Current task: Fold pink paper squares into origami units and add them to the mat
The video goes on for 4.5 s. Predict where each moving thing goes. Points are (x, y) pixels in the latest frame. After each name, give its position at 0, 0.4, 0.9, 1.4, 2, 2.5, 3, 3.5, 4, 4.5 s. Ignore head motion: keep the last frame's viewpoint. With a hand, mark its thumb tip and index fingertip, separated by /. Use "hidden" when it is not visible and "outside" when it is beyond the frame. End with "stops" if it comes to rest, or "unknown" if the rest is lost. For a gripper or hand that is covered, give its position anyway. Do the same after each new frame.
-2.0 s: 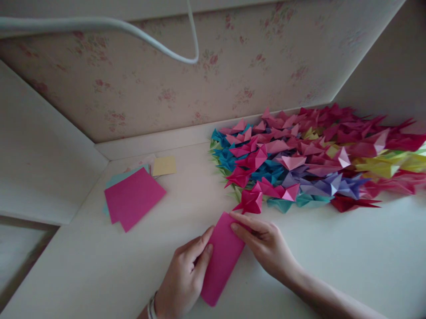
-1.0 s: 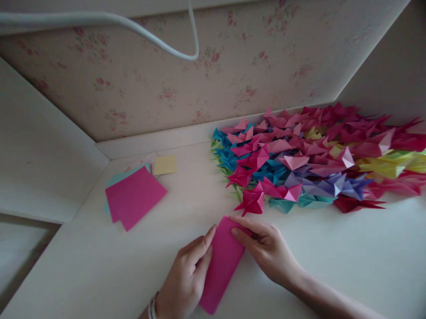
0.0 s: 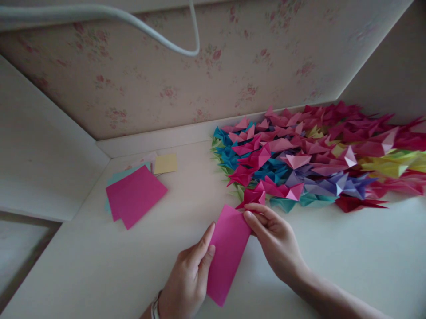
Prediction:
folded pink paper sheet: (228, 253) (223, 248) (224, 246) (224, 248) (217, 240) (220, 239) (221, 244) (227, 251) (215, 238) (221, 243)
left hand: (212, 248)/(216, 224) (206, 248)/(211, 221) (208, 250)/(211, 221) (207, 250)/(211, 222) (198, 244)/(197, 217) (201, 247)/(199, 219) (202, 247)/(204, 220) (210, 255)/(214, 227) (196, 243)/(195, 218) (205, 248)/(206, 221)
right hand: (244, 213)/(243, 210) (230, 233)/(224, 232) (232, 222)/(228, 246) (235, 219)/(230, 237) (211, 298)/(215, 305) (209, 279)/(212, 296) (217, 252)/(227, 282) (244, 210)/(243, 233) (208, 295)/(212, 302) (227, 231)/(232, 259)

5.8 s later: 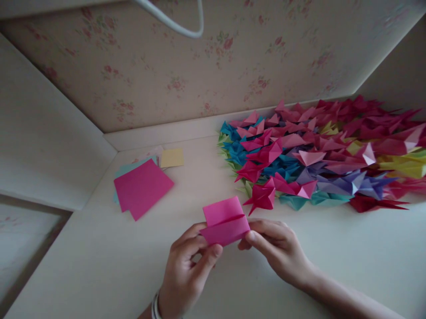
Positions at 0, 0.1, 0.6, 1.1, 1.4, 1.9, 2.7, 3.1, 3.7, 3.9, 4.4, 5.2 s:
folded pink paper sheet: (225, 223) (224, 225) (223, 225) (223, 240) (225, 242) (230, 248) (228, 257) (224, 263) (219, 257) stops
left hand: (218, 245)/(222, 250) (219, 244)/(221, 257) (217, 239)/(206, 210) (214, 235)/(219, 220) (214, 236)/(220, 221) (217, 240)/(226, 228) (219, 240)/(223, 226) (217, 236)/(219, 238) (206, 235)/(211, 237) (208, 239)/(215, 241) (205, 235)/(209, 236) (203, 231)/(205, 233)
right hand: (243, 234)/(239, 245) (244, 232)/(238, 240) (240, 229)/(240, 229) (236, 235)/(229, 235) (238, 231)/(230, 231) (236, 232)/(228, 231) (231, 239)/(223, 238) (229, 243)/(224, 249) (230, 245)/(232, 246) (229, 242)/(235, 250) (233, 240)/(238, 246) (228, 240)/(231, 261)

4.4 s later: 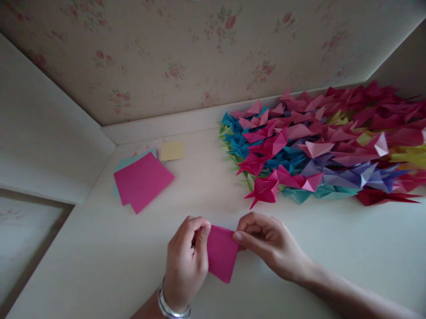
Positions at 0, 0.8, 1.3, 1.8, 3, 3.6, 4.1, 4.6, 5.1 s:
folded pink paper sheet: (222, 253) (220, 251) (217, 244) (228, 271) (240, 277) (240, 258) (240, 265) (241, 269) (240, 258)
left hand: (206, 228)/(210, 229) (203, 225)/(206, 226) (200, 223)/(201, 223) (222, 245)/(231, 234) (227, 245)/(228, 261) (218, 238)/(228, 229) (218, 241)/(227, 230) (220, 245)/(229, 233) (213, 238)/(228, 230)
right hand: (234, 234)/(239, 239) (229, 233)/(232, 254) (223, 254)/(228, 273) (231, 262)/(248, 279) (230, 246)/(237, 262) (241, 215)/(254, 237) (240, 220)/(248, 241) (237, 222)/(244, 244) (238, 216)/(247, 238)

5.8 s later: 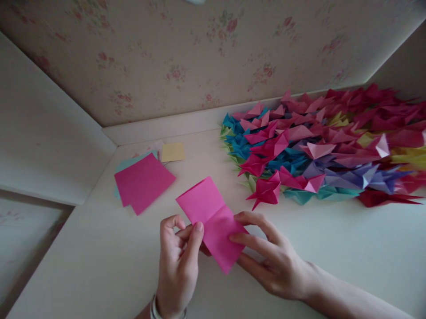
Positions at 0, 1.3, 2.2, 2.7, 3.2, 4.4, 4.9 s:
folded pink paper sheet: (213, 222) (218, 210) (217, 210) (215, 218) (229, 234) (225, 230) (207, 212)
left hand: (199, 224)/(189, 228) (218, 233)/(221, 223) (216, 228)/(201, 202) (220, 230)/(221, 243) (226, 238)/(230, 256) (226, 236)/(230, 243) (209, 219)/(208, 228)
right hand: (240, 252)/(230, 241) (244, 223)/(258, 244) (241, 224)/(249, 218) (239, 227)/(245, 221) (227, 243)/(230, 216) (228, 242)/(229, 226) (234, 230)/(235, 223)

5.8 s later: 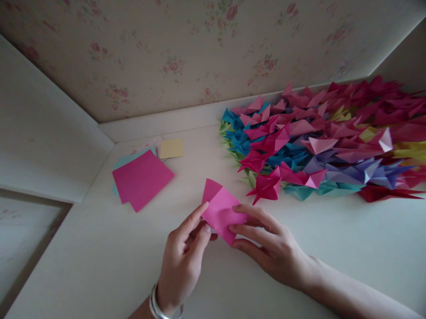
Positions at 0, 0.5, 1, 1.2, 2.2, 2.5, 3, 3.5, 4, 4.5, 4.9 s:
folded pink paper sheet: (223, 211) (225, 208) (224, 209) (224, 210) (229, 213) stops
left hand: (208, 225)/(208, 203) (218, 233)/(222, 219) (214, 233)/(221, 229) (215, 231)/(218, 229) (218, 230)/(222, 224) (217, 230)/(221, 225) (212, 227)/(217, 218) (220, 238)/(226, 230) (220, 240)/(228, 233) (217, 232)/(211, 210) (220, 234)/(218, 218)
right hand: (238, 240)/(228, 233) (251, 221)/(248, 225) (246, 224)/(239, 221) (245, 222)/(241, 228) (246, 224)/(259, 245) (246, 224)/(257, 244) (246, 221)/(253, 237) (248, 217)/(250, 233) (251, 218)/(251, 234) (249, 220)/(257, 229) (240, 220)/(237, 232)

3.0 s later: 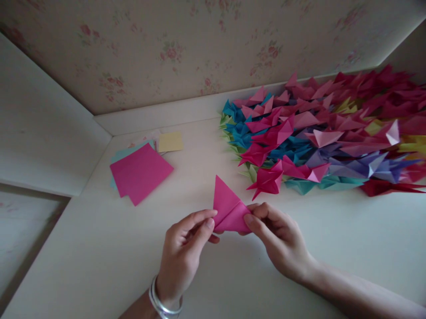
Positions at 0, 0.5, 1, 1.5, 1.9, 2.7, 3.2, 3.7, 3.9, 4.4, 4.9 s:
left hand: (212, 221)/(216, 212) (220, 232)/(226, 224) (220, 234)/(228, 227) (216, 225)/(210, 204) (219, 227)/(218, 212) (226, 228)/(228, 232) (225, 226)/(229, 235) (227, 226)/(232, 238) (222, 222)/(228, 232) (218, 218)/(223, 227) (220, 221)/(224, 231)
right hand: (247, 215)/(253, 231) (248, 211)/(250, 227) (252, 212)/(251, 227) (249, 214)/(258, 223) (240, 214)/(237, 226) (232, 225)/(231, 229) (234, 217)/(234, 231) (235, 215)/(235, 231) (233, 219)/(230, 222) (234, 229)/(232, 206) (233, 229)/(230, 213)

